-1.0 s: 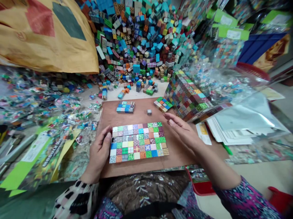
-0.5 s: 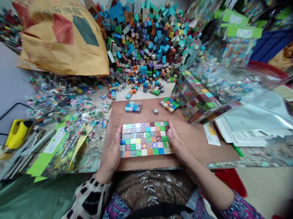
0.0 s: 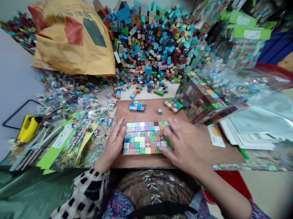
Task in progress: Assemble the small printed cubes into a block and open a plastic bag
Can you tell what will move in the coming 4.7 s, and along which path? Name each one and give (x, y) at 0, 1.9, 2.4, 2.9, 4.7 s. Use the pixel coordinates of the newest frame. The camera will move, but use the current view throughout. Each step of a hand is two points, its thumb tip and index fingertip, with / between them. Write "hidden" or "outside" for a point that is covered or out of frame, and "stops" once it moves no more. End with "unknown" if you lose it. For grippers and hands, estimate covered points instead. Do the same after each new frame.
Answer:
left hand: (125, 128)/(125, 118) (159, 121)/(161, 113) (124, 130)/(126, 120) (124, 128)/(124, 120) (127, 136)/(125, 125)
right hand: (159, 146)/(161, 126) (170, 147)/(168, 130) (177, 127)/(171, 117) (171, 128)/(171, 118) (173, 137)/(175, 125)

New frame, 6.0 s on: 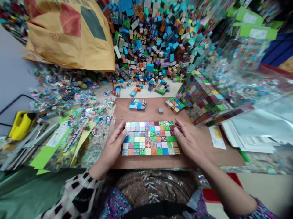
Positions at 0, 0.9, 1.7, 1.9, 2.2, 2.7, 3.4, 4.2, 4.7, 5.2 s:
large block of multicolored printed cubes: (150, 138) (151, 139) (151, 138) (151, 138) (151, 139) (151, 139) (150, 132) (145, 121) stops
left hand: (126, 130)/(124, 122) (135, 133)/(135, 139) (135, 131)/(138, 136) (135, 133)/(138, 134) (136, 131)/(139, 133) (136, 131)/(133, 130) (135, 125)/(133, 125) (129, 115)/(131, 115) (128, 115)/(129, 115) (125, 117)/(124, 117)
right hand: (175, 129)/(175, 119) (163, 138)/(168, 134) (162, 138)/(164, 138) (161, 139)/(162, 138) (161, 138)/(163, 139) (161, 139)/(162, 138) (160, 133)/(161, 131) (155, 123)/(158, 117) (155, 121)/(159, 113) (158, 123)/(165, 113)

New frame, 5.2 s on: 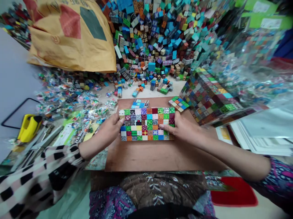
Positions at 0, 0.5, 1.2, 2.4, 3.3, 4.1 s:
large block of multicolored printed cubes: (147, 124) (148, 127) (147, 132) (145, 135) (150, 142) (146, 133)
left hand: (127, 118)/(126, 119) (121, 127)/(122, 128) (120, 140)/(121, 138) (134, 144)/(133, 132) (108, 123)/(111, 111) (109, 132)/(117, 126)
right hand: (161, 124)/(168, 113) (163, 130)/(171, 119) (165, 141)/(172, 132) (161, 141)/(157, 130) (199, 151)/(193, 148) (170, 159)/(171, 145)

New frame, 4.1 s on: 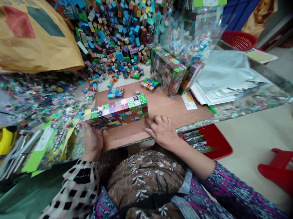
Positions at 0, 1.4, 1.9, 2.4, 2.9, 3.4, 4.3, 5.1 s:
right hand: (146, 130)/(146, 120) (147, 128)/(145, 115) (146, 127)/(145, 112) (147, 124)/(150, 103) (153, 99)/(140, 98) (148, 101)/(138, 102) (134, 90)/(133, 89) (120, 99)/(117, 90)

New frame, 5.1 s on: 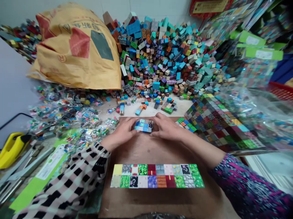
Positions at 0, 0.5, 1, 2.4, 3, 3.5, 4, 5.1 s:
small cluster of blue and white cubes: (144, 125) (144, 126) (144, 126) (145, 128) (146, 128) (145, 128) (144, 127) (148, 135)
left hand: (138, 129)/(141, 119) (135, 127)/(140, 121) (141, 129)/(144, 118) (144, 136)/(149, 119) (142, 136)/(150, 120) (144, 135)/(144, 120) (137, 132)/(142, 122) (147, 144)/(148, 140)
right hand: (151, 135)/(148, 121) (155, 125)/(146, 119) (149, 135)/(149, 121) (145, 137)/(146, 117) (151, 135)/(150, 116) (156, 133)/(154, 115) (158, 127)/(149, 124) (158, 134)/(155, 135)

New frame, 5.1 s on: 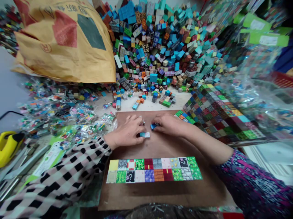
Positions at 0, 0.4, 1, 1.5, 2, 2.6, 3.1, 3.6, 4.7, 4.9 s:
small cluster of blue and white cubes: (146, 130) (144, 129) (144, 130) (142, 129) (144, 128) (143, 124) (144, 124) (145, 124) (140, 125) (140, 125)
short strip of orange and light blue cubes: (137, 104) (137, 104) (137, 104) (137, 104) (137, 104) (137, 104) (137, 104) (137, 104) (148, 111) (149, 112)
left hand: (144, 138)/(145, 135) (143, 140)/(140, 134) (139, 135)/(136, 130) (138, 128)/(136, 120) (139, 126)/(138, 120) (138, 130)/(138, 122) (143, 129)/(141, 119) (144, 121)/(140, 112) (143, 112)/(147, 109) (145, 114)/(149, 110)
right hand: (156, 128)/(153, 129) (148, 130)/(144, 131) (148, 141)/(142, 129) (150, 147)/(139, 132) (152, 140)/(147, 132) (148, 128)/(144, 122) unknown

